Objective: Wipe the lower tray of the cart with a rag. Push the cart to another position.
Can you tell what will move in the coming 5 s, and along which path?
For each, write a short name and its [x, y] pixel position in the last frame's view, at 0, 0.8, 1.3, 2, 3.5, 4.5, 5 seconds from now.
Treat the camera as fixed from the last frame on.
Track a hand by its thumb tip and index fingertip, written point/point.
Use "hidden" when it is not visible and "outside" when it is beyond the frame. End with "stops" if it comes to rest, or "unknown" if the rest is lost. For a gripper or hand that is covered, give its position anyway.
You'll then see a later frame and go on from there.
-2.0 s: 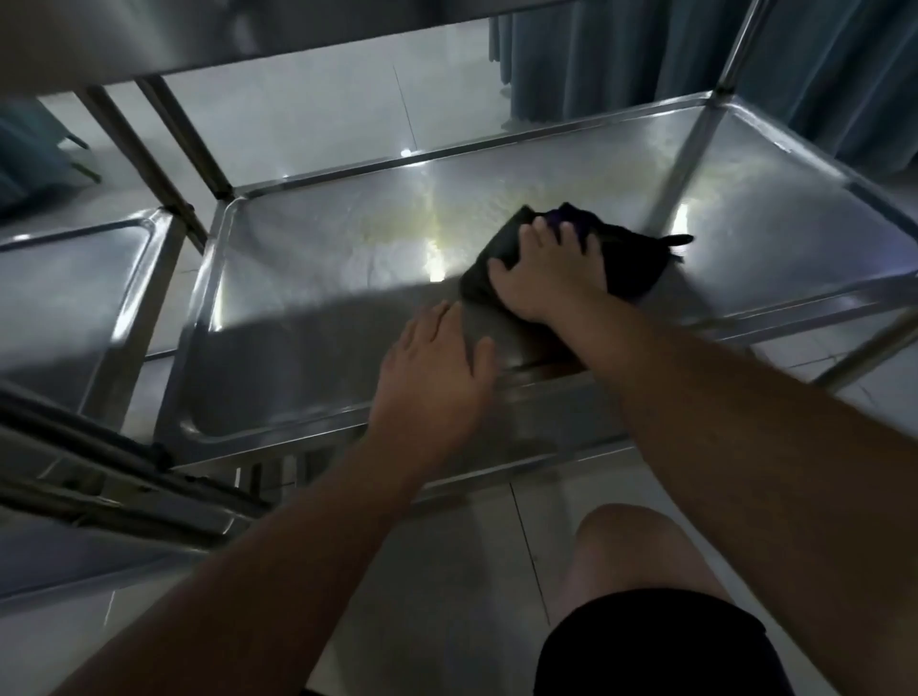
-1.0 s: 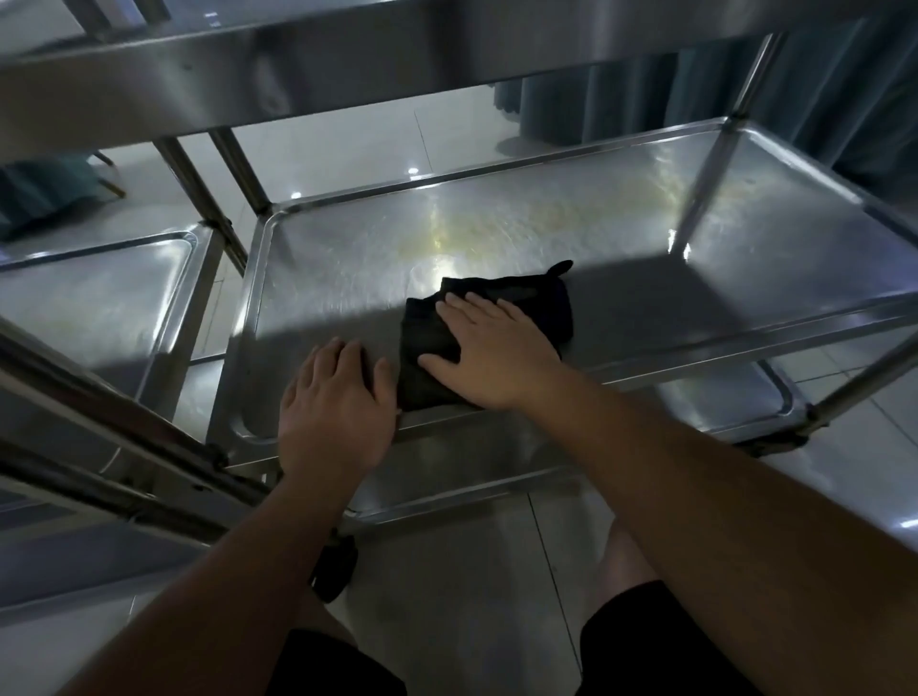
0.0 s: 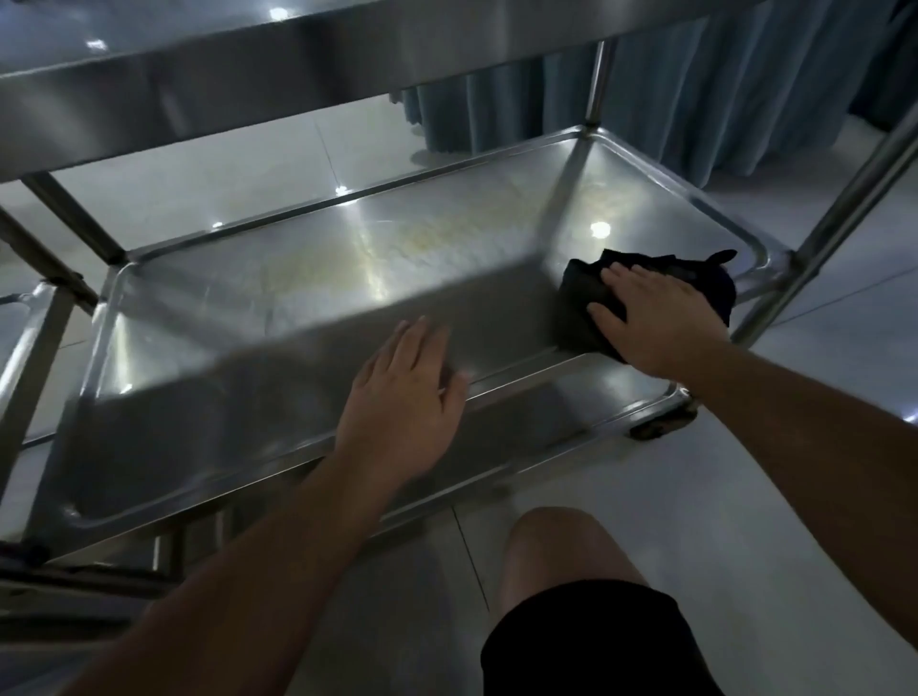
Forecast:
black rag: [645, 301] [525, 350] [450, 398] hidden hidden outside outside
left hand: [461, 369]/[441, 322] [454, 359]/[434, 324] [352, 421]/[347, 393] unknown
right hand: [591, 302]/[603, 272] [486, 425]/[484, 322] [451, 436]/[407, 410] unknown

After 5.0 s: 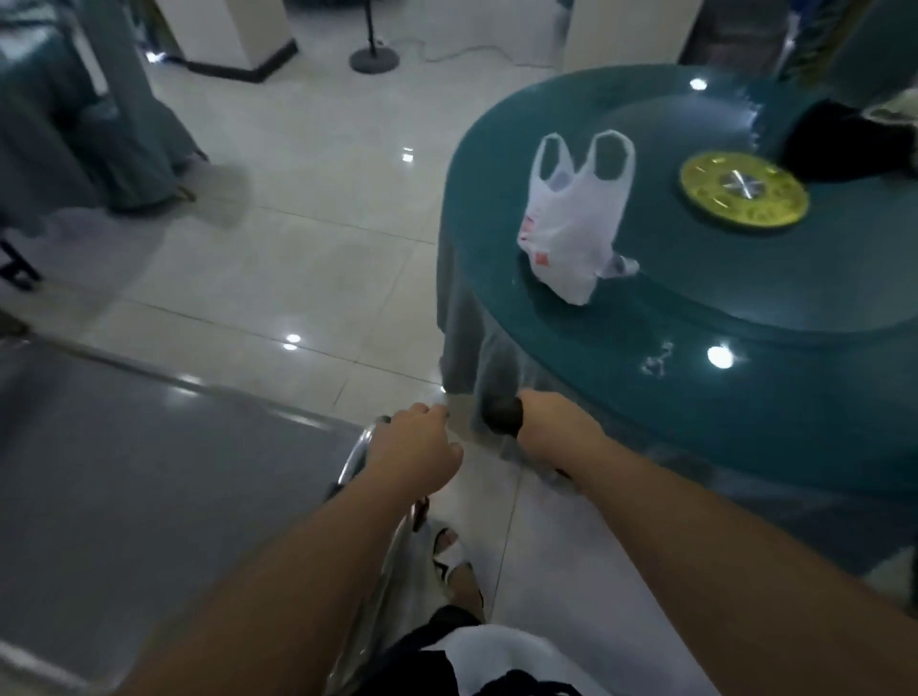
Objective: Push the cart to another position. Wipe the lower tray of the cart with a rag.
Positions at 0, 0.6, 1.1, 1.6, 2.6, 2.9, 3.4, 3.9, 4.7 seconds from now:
black rag: [506, 416] [343, 315] [268, 342] [246, 386] [300, 339] [307, 368] [318, 445] [369, 488] [364, 495]
left hand: [456, 441]/[444, 412] [322, 348]/[309, 343] [268, 383]/[254, 399] [261, 422]/[246, 438] [366, 345]/[371, 359] [376, 359]/[384, 379] [392, 451]/[418, 464] [394, 478]/[400, 483] [397, 480]/[402, 475]
right hand: [524, 433]/[519, 413] [365, 313]/[357, 311] [284, 331]/[275, 336] [252, 373]/[250, 381] [299, 334]/[302, 340] [309, 360]/[306, 382] [320, 449]/[314, 466] [392, 480]/[398, 500] [388, 486]/[390, 514]

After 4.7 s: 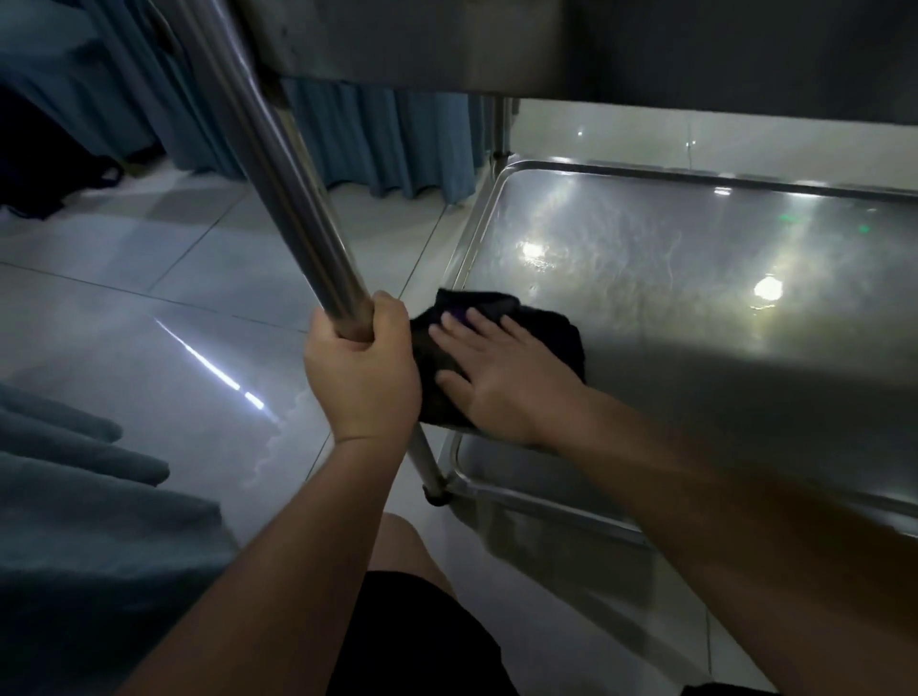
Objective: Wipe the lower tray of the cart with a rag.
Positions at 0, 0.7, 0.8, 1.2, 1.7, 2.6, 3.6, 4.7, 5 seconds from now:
black rag: [498, 356] [508, 338] [501, 383] [545, 303] [579, 271] [603, 420] outside outside outside
left hand: [379, 296]/[377, 331] [380, 299]/[377, 333] [383, 299]/[379, 333] [380, 306]/[379, 337] [380, 300]/[381, 329] [395, 318]/[369, 323] outside outside outside
right hand: [440, 367]/[432, 321] [449, 340]/[448, 287] [454, 416]/[433, 356] [493, 312]/[494, 267] [523, 269]/[552, 235] [543, 463]/[536, 390] outside outside outside

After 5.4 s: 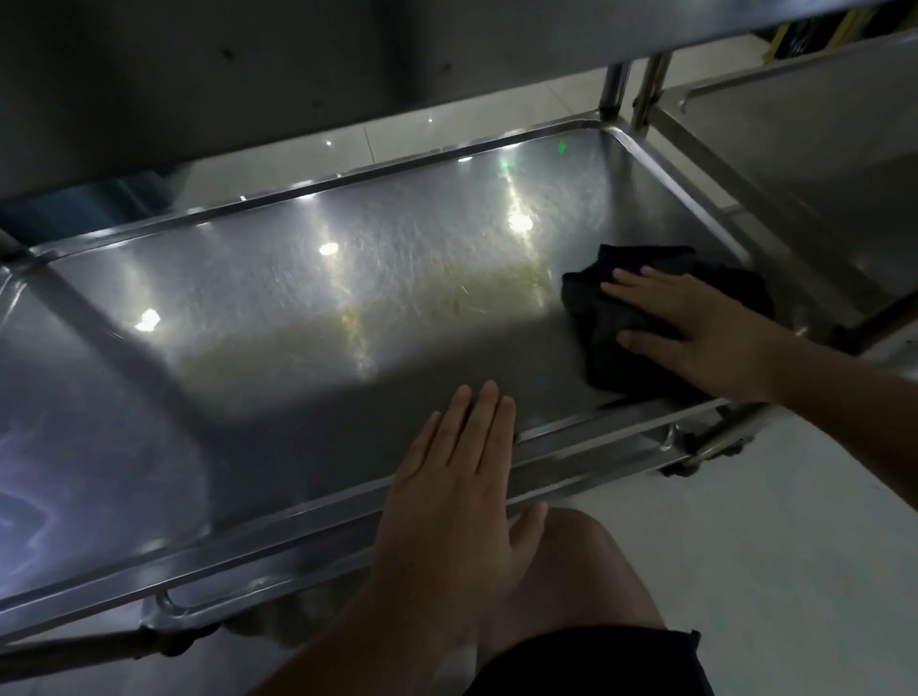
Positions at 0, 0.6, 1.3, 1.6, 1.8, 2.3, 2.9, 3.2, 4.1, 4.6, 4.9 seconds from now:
black rag: [660, 319] [544, 269] [451, 287] [497, 340] [565, 286] [339, 364] [308, 334] [281, 400] [222, 439] [504, 362] [634, 345]
left hand: [538, 498]/[502, 400] [539, 496]/[499, 397] [459, 479]/[440, 409] [251, 466]/[240, 439] [221, 479]/[213, 448] [224, 481]/[208, 452] [99, 508]/[86, 507] [86, 519]/[73, 490] [70, 517]/[15, 471] [103, 519]/[73, 474] [93, 527]/[71, 478]
right hand: [618, 337]/[599, 285] [486, 262]/[492, 231] [382, 301]/[404, 252] [442, 365]/[441, 308] [498, 289]/[516, 247] [269, 394]/[283, 332] [220, 350]/[269, 293] [199, 448]/[231, 368] [145, 488]/[164, 408] [432, 365]/[467, 311] [571, 325]/[625, 295]

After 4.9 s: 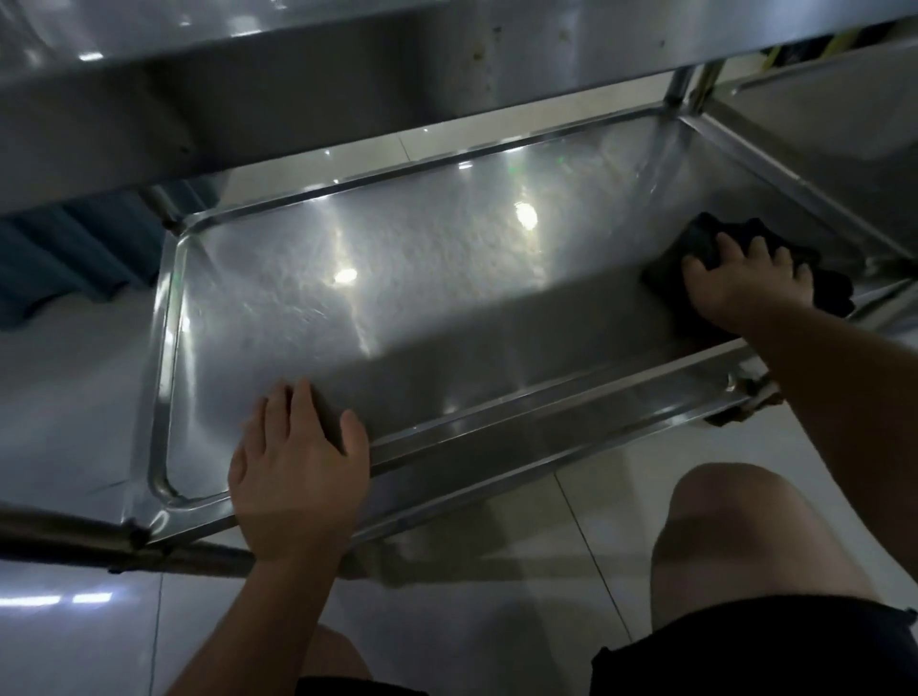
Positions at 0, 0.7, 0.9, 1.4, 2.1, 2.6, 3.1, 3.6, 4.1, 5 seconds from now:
black rag: [743, 276] [521, 336] [501, 343] [456, 395] [464, 572] [398, 452] [321, 505] [419, 495] [335, 469] [383, 508]
left hand: [344, 414]/[298, 387] [348, 405]/[300, 388] [343, 405]/[299, 385] [324, 404]/[310, 399] [357, 529]/[363, 490] [302, 591]/[302, 592] [260, 539]/[251, 540] [257, 537]/[259, 546] [252, 538]/[254, 549] [252, 542]/[246, 551]
right hand: [692, 261]/[727, 240] [464, 356]/[467, 299] [451, 379]/[440, 316] [454, 452]/[397, 405] [436, 581]/[440, 564] [370, 428]/[381, 431] [286, 542]/[272, 524] [396, 527]/[387, 494] [298, 484]/[293, 446] [375, 550]/[342, 522]

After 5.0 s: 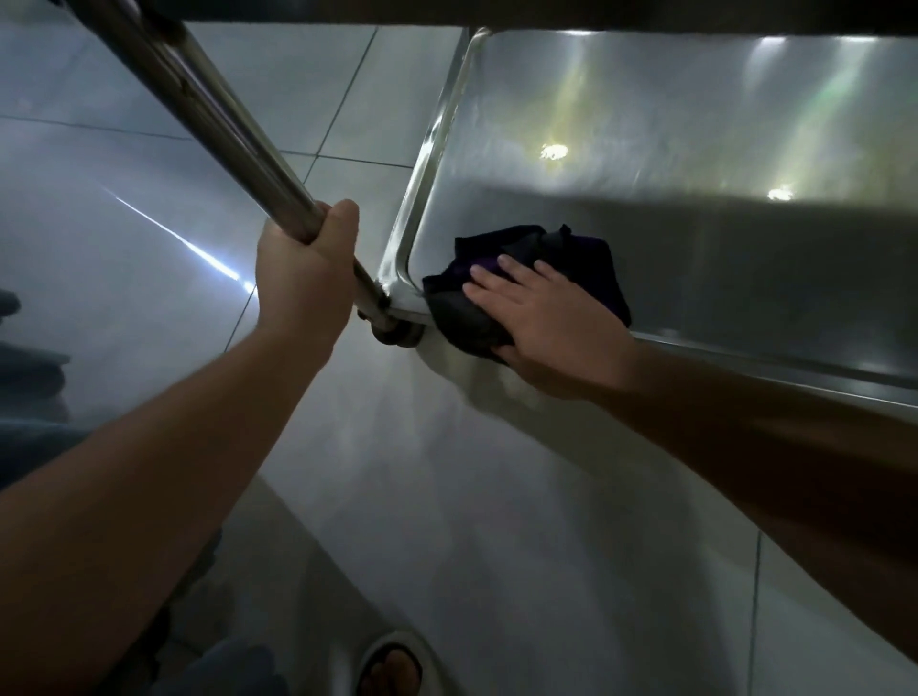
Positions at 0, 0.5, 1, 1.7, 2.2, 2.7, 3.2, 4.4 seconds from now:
black rag: [525, 290] [708, 321] outside outside outside outside outside [813, 242]
left hand: [345, 209]/[336, 224] [551, 424]/[562, 392] [715, 427]/[766, 332] [867, 449]/outside [839, 454]/[904, 347] [840, 455]/[903, 350] [844, 459]/[893, 350] [672, 329]/[645, 261]
right hand: [487, 335]/[464, 276] [667, 381]/[643, 304] [869, 415]/[848, 338] outside outside outside outside [744, 231]/[780, 182]

